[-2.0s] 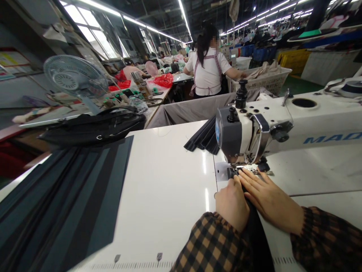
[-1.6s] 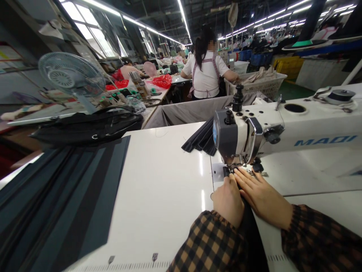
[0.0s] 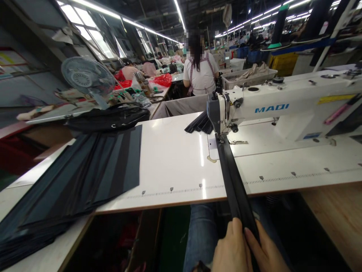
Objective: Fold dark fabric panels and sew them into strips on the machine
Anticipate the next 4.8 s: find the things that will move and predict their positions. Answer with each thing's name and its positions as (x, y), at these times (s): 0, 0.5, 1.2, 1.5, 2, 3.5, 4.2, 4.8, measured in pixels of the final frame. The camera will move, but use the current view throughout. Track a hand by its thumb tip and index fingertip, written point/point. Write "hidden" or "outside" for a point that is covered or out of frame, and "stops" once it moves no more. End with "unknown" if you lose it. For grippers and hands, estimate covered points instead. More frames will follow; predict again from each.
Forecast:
dark folded fabric strip: (236, 195) (234, 180) (229, 171) (225, 170) (224, 171) (226, 171) (229, 169) (226, 168)
left hand: (238, 233)/(242, 226) (223, 162)/(222, 156) (221, 167)/(221, 155) (222, 156)/(225, 156) (220, 159)/(224, 149) (222, 149)/(224, 156) (223, 157)/(223, 153) (221, 151)/(224, 148)
right hand: (247, 233)/(240, 222) (251, 189)/(248, 195) (230, 166)/(221, 155) (230, 168)/(222, 159) (226, 165)/(221, 155) (227, 165)/(222, 154) (229, 160)/(228, 148) (227, 161)/(224, 150)

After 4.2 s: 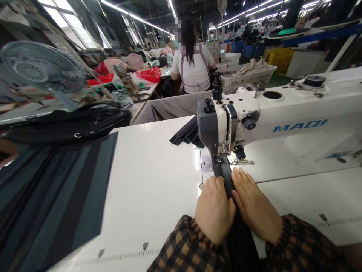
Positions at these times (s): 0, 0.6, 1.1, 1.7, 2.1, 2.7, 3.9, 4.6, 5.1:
dark folded fabric strip: (236, 215) (232, 213) (228, 212) (231, 210) (232, 205) (231, 202) (232, 193) (233, 198) (232, 191)
left hand: (228, 195)/(227, 187) (224, 185)/(227, 178) (223, 188)/(225, 175) (230, 237)/(224, 202) (226, 229)/(229, 229) (224, 217)/(223, 221) (223, 198)/(223, 188) (222, 192)/(221, 176) (224, 186)/(225, 171)
right hand: (234, 195)/(232, 175) (232, 199)/(227, 179) (229, 199)/(222, 181) (241, 250)/(230, 210) (255, 256)/(235, 227) (255, 243)/(232, 216) (245, 246)/(229, 219) (238, 199)/(227, 182) (239, 207)/(226, 192)

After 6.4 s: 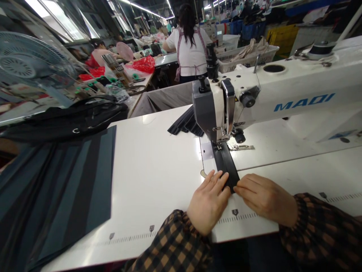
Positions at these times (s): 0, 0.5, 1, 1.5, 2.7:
dark folded fabric strip: (226, 165) (224, 165) (226, 169) (223, 155) (219, 151)
left hand: (228, 197)/(231, 193) (228, 198)/(230, 194) (225, 168)/(230, 158) (222, 168)/(226, 158) (220, 169)/(223, 164)
right hand: (243, 195)/(235, 193) (240, 195)/(229, 190) (241, 192)/(229, 188) (233, 174)/(224, 172) (229, 166)/(224, 166)

